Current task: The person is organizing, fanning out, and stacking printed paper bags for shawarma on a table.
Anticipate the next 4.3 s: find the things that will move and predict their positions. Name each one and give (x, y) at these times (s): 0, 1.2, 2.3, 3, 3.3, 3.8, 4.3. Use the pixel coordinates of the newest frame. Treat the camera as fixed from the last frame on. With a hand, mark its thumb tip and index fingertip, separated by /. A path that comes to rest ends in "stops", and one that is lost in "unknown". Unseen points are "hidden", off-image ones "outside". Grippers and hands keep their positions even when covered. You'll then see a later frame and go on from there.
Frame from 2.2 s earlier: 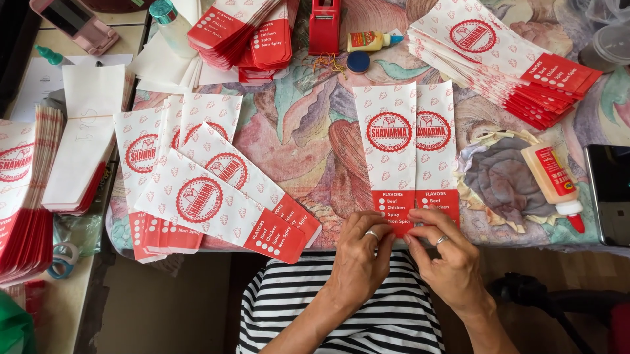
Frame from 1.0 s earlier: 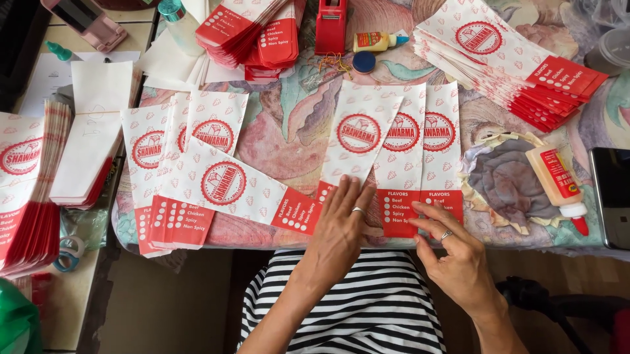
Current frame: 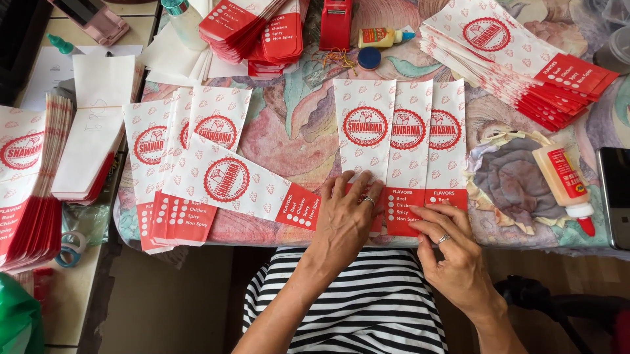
red and white shawarma paper bag: (252, 189) (252, 189) (315, 164) (307, 156) (313, 155) (317, 154) (323, 162)
left hand: (381, 203)/(378, 182) (362, 230)/(360, 228) (320, 225)/(342, 203) (319, 204)/(321, 191) (345, 190)/(320, 169) (350, 197)/(330, 168) (354, 202)/(334, 167)
right hand: (421, 231)/(411, 222) (380, 233)/(378, 230) (376, 235)/(365, 223) stops

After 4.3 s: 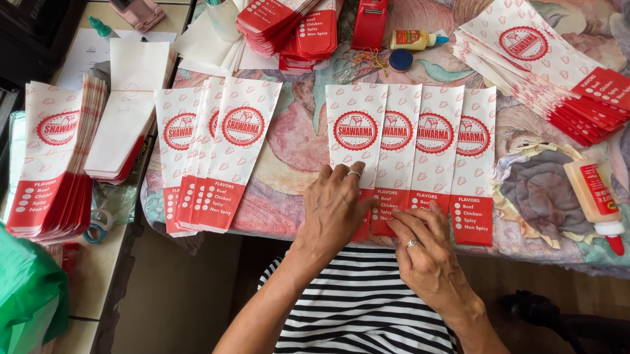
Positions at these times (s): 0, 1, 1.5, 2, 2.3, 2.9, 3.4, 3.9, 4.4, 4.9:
red and white shawarma paper bag: (354, 158) (356, 137) (347, 152) (348, 153) stops
red and white shawarma paper bag: (235, 154) (235, 154) (235, 154) (235, 154) (235, 154) (235, 154) (235, 154) (223, 150) (302, 151) (307, 153)
left hand: (376, 201)/(359, 164) (329, 173)/(334, 164) (341, 194)/(334, 174) (345, 231)/(347, 220) (344, 238)/(344, 225) (343, 224)/(341, 216) (311, 213)/(320, 206) (214, 182)/(220, 166) (305, 205)/(315, 185) (309, 206)/(316, 189)
right hand: (404, 234)/(390, 218) (402, 234)/(391, 218) (402, 232)/(392, 218) (372, 237)/(369, 222) (357, 240)/(357, 227) (359, 227)/(360, 223) (359, 228)/(354, 216) (357, 229)/(353, 216) stops

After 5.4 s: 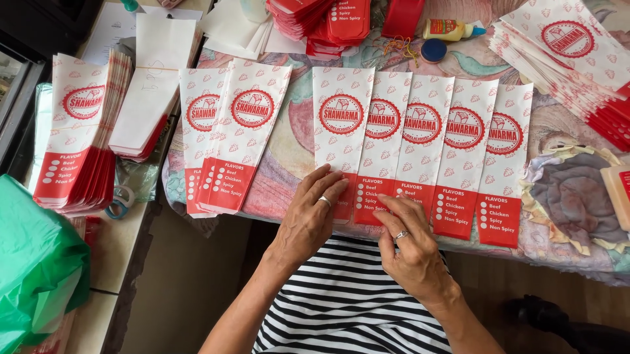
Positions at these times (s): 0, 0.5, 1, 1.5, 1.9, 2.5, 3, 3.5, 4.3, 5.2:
red and white shawarma paper bag: (380, 148) (378, 148) (378, 148) (378, 148) (378, 148) (378, 148) (378, 148) (378, 148) (378, 148) (338, 143)
red and white shawarma paper bag: (338, 143) (338, 142) (338, 143) (338, 144) (337, 144) (337, 145) (336, 144) (335, 146) (340, 145) (297, 140)
bunch of shawarma paper bags: (230, 139) (230, 139) (230, 139) (230, 139) (223, 141) (212, 135) (211, 133) (188, 106) (90, 105) (73, 120)
left hand: (336, 200)/(344, 181) (327, 228)/(327, 209) (325, 216)/(326, 214) (326, 212)/(325, 207) (249, 183)/(241, 164) (240, 171)/(196, 167) (225, 170)/(189, 136) (186, 163)/(168, 117) (116, 116)/(98, 114) (300, 173)/(291, 154)
right hand: (386, 222)/(376, 211) (341, 229)/(343, 213) (337, 219)/(342, 216) (339, 216)/(342, 213) (338, 216)/(338, 209) stops

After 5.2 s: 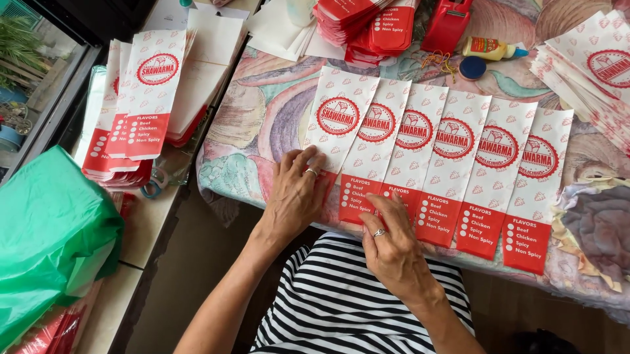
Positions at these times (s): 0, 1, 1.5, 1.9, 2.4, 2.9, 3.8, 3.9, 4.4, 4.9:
red and white shawarma paper bag: (153, 95) (153, 95) (153, 95) (153, 95) (153, 95) (150, 98) (289, 128) (291, 134) stops
left hand: (329, 176)/(323, 157) (310, 227)/(310, 211) (310, 214)/(313, 210) (314, 205)/(312, 202) (308, 207)/(312, 201) (164, 144)/(145, 116) (303, 190)/(285, 157) (303, 186)/(293, 164) (294, 178)/(303, 156) (278, 190)/(280, 177)
right hand: (364, 224)/(362, 214) (339, 226)/(342, 217) (324, 220)/(327, 214) (325, 212)/(329, 212) (328, 213)/(329, 209) (325, 213)/(326, 203) (328, 215)/(319, 209) (328, 216)/(320, 210) (332, 214)/(323, 207) (328, 209)/(318, 200)

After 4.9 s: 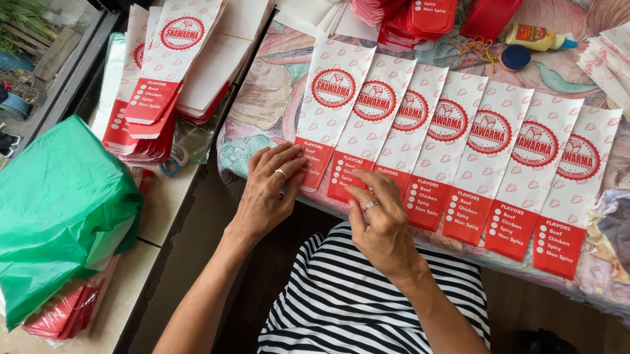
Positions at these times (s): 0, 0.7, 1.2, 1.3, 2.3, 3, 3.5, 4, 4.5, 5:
red and white shawarma paper bag: (168, 60) (168, 60) (168, 60) (168, 60) (168, 60) (177, 69) (179, 56) (294, 105) (299, 108) (294, 108)
left hand: (303, 175)/(306, 162) (302, 190)/(302, 180) (301, 182)/(300, 180) (302, 180)/(300, 178) (184, 114)/(178, 89) (159, 102)/(159, 111) (138, 82)/(141, 89) (303, 164)/(292, 151) (288, 152)/(293, 131) (270, 182)/(272, 171)
right hand: (355, 199)/(345, 189) (312, 193)/(317, 187) (312, 191)/(317, 189) (313, 189)/(318, 188) (319, 186)/(315, 176) (327, 186)/(312, 180) (327, 186)/(312, 177) (320, 189)/(309, 181) (321, 189)/(311, 182) (275, 187)/(282, 178)

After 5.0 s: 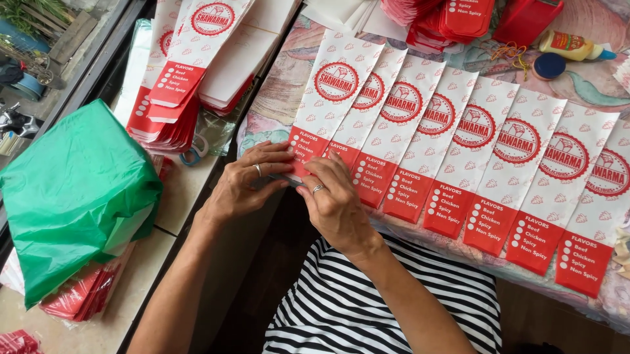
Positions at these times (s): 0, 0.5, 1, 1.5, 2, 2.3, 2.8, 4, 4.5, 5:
red and white shawarma paper bag: (196, 44) (196, 44) (196, 44) (196, 44) (188, 48) (210, 43) (291, 99) (283, 94) stops
left hand: (292, 181)/(294, 170) (291, 172)/(293, 166) (291, 165)/(291, 161) (262, 145)/(279, 145) (165, 87)/(164, 66) (177, 78)/(177, 65) (273, 143)/(273, 137) (257, 160)/(258, 151) (252, 156)/(254, 150) (255, 147)/(253, 145)
right hand: (296, 186)/(303, 178) (296, 180)/(303, 177) (301, 175)/(306, 176) (302, 175)/(305, 173) (301, 177)/(303, 178) (301, 179)/(293, 164) (297, 177)/(297, 170) (262, 167)/(268, 157) (261, 165)/(266, 159) (266, 160)/(269, 158)

